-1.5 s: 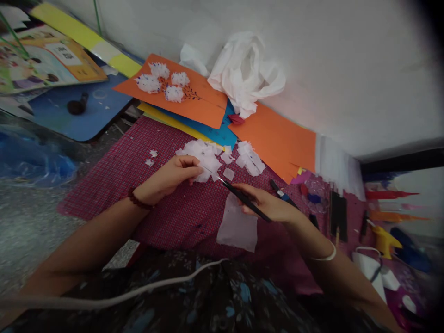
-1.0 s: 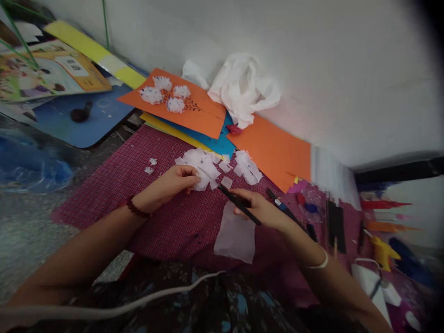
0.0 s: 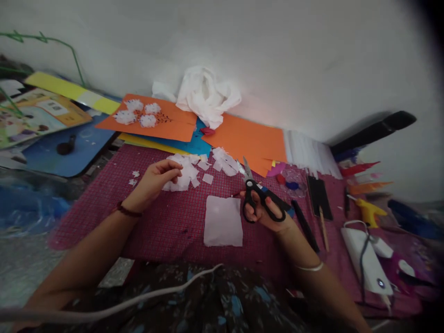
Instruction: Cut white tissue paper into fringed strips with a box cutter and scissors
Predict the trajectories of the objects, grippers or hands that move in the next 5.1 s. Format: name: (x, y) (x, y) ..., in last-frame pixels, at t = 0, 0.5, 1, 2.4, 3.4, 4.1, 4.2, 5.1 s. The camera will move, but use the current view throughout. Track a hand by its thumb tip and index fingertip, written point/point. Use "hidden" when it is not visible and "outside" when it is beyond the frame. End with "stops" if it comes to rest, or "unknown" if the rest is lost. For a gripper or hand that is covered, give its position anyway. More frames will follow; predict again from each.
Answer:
black-handled scissors: (255, 190) (263, 189) (265, 192) (216, 198) (216, 192) (216, 196) (216, 196) (214, 185)
white tissue strip: (228, 161) (229, 165) (232, 153) (173, 190) (177, 188) (178, 181) (178, 181) (179, 177)
left hand: (181, 172)/(180, 170) (225, 163)/(233, 160) (239, 153)/(234, 158) (179, 177)/(174, 185) (184, 183)/(182, 186) (181, 182)/(179, 183) stops
right hand: (266, 197)/(244, 198) (273, 193)/(251, 192) (276, 205)/(251, 197) (216, 212)/(205, 199) (210, 202)/(205, 191) (216, 214)/(205, 193) (215, 213)/(204, 192) (212, 195)/(208, 187)

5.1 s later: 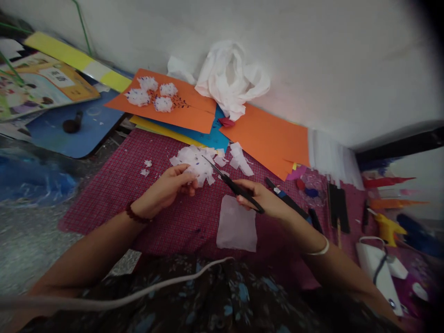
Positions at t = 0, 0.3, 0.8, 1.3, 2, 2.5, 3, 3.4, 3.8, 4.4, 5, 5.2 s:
black-handled scissors: (233, 186) (236, 187) (228, 193) (230, 186) (274, 192) (281, 193) (281, 193) (269, 202) (233, 202) (229, 196) (231, 197) (232, 189)
white tissue strip: (234, 162) (234, 162) (234, 162) (234, 162) (234, 162) (235, 162) (247, 141) (218, 159) (194, 175) (193, 185) stops
left hand: (199, 178)/(194, 179) (196, 173)/(193, 176) (201, 178)/(195, 181) (193, 176)/(196, 162) (187, 163)/(177, 135) (232, 172)/(236, 168) (254, 143)/(255, 142) (227, 159)/(222, 147) (199, 171)/(200, 156) (197, 189)/(201, 158) (197, 186)/(203, 161) unknown
right hand: (233, 199)/(225, 186) (240, 204)/(227, 186) (227, 209)/(217, 192) (243, 202)/(226, 199) (287, 202)/(264, 197) (287, 196)/(266, 191) (292, 202)/(265, 194) (279, 219)/(254, 201) (239, 218)/(224, 204) (234, 210)/(221, 199) (231, 213)/(221, 198) (233, 205)/(224, 192)

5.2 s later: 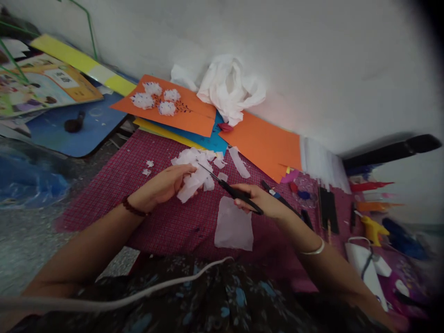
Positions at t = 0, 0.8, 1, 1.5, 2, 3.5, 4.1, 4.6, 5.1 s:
black-handled scissors: (231, 190) (234, 195) (230, 193) (228, 191) (231, 186) (226, 188) (266, 193) (274, 194) (278, 194)
long white tissue strip: (239, 162) (239, 162) (239, 162) (239, 162) (239, 162) (239, 162) (239, 162) (239, 162) (237, 151)
white tissue strip: (193, 188) (195, 174) (195, 176) (194, 175) (196, 171) (193, 172) hidden hidden hidden
right hand: (232, 204)/(223, 192) (238, 211)/(223, 192) (233, 207)/(219, 192) (232, 204)/(221, 193) (238, 200)/(229, 194) (234, 201)/(219, 194) (282, 203)/(253, 199) (286, 201)/(259, 197) (291, 203)/(262, 196)

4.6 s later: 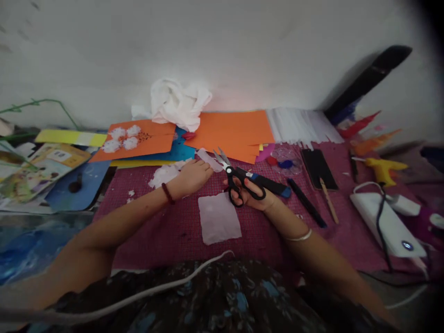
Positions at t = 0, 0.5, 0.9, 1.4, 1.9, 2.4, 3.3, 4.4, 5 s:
black-handled scissors: (236, 178) (239, 176) (228, 194) (212, 196) (207, 193) (206, 197) (215, 203) (205, 186) (205, 188)
long white tissue strip: (210, 160) (196, 154) (181, 189) (176, 194) (175, 193) (172, 200) (175, 202) (170, 194) (166, 183)
left hand: (206, 174)/(208, 175) (197, 154)/(195, 154) (172, 184)/(172, 181) (172, 190)/(165, 193) (180, 199)/(183, 197) (178, 192)/(182, 197) (175, 187)/(182, 185) (171, 183)/(174, 186) (164, 180)/(164, 183)
right hand: (245, 180)/(228, 185) (248, 180)/(228, 183) (230, 208)/(220, 199) (209, 208)/(202, 199) (212, 201)/(207, 200) (207, 208)/(202, 201) (216, 219)/(208, 205) (201, 196)/(203, 192) (203, 200)/(200, 191)

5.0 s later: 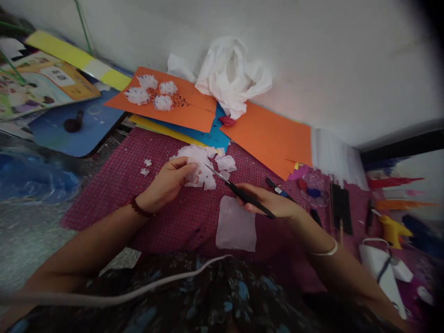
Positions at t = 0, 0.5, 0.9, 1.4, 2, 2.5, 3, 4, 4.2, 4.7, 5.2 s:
black-handled scissors: (240, 192) (232, 190) (232, 184) (238, 193) (229, 188) (239, 182) (262, 184) (277, 199) (286, 199) (271, 209) (241, 203)
square white tissue sheet: (237, 224) (237, 224) (237, 224) (237, 224) (237, 224) (237, 224) (237, 224) (239, 224) (234, 213) (219, 181) (194, 154)
left hand: (199, 167)/(196, 170) (204, 172)/(201, 178) (201, 173)/(196, 174) (194, 165)/(188, 165) (199, 171)/(193, 172) (195, 169)/(198, 146) (180, 161)/(187, 138) (234, 222)/(225, 219) (233, 207)/(231, 199) (220, 181)/(219, 173) (195, 163)/(190, 158)
right hand: (243, 209)/(227, 190) (230, 206)/(220, 190) (232, 197)/(225, 188) (236, 210)/(223, 189) (232, 202)/(221, 190) (257, 196)/(228, 195) (280, 198)/(241, 193) (286, 209)/(261, 202) (300, 213)/(273, 202) (283, 234)/(255, 203) (243, 226)/(227, 196)

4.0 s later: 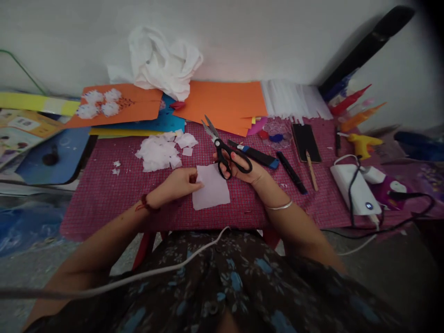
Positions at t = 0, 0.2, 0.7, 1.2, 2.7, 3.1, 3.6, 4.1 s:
black-handled scissors: (225, 150) (229, 146) (218, 159) (192, 163) (185, 159) stops
square white tissue sheet: (211, 187) (199, 177) (169, 152) (139, 138) (156, 152) (159, 153) (163, 155) (165, 161)
left hand: (203, 185)/(195, 185) (193, 171)/(191, 166) (165, 150)/(165, 145) (139, 143)/(137, 142) (157, 156)/(156, 146) (160, 156)/(160, 145) (161, 158)/(163, 150) (168, 164)/(169, 158)
right hand: (231, 154)/(217, 159) (239, 152)/(224, 154) (228, 172)/(210, 161) (192, 178)/(185, 164) (190, 168)/(185, 168) (188, 167)/(188, 170) (189, 165)/(188, 170) (185, 164)/(185, 167)

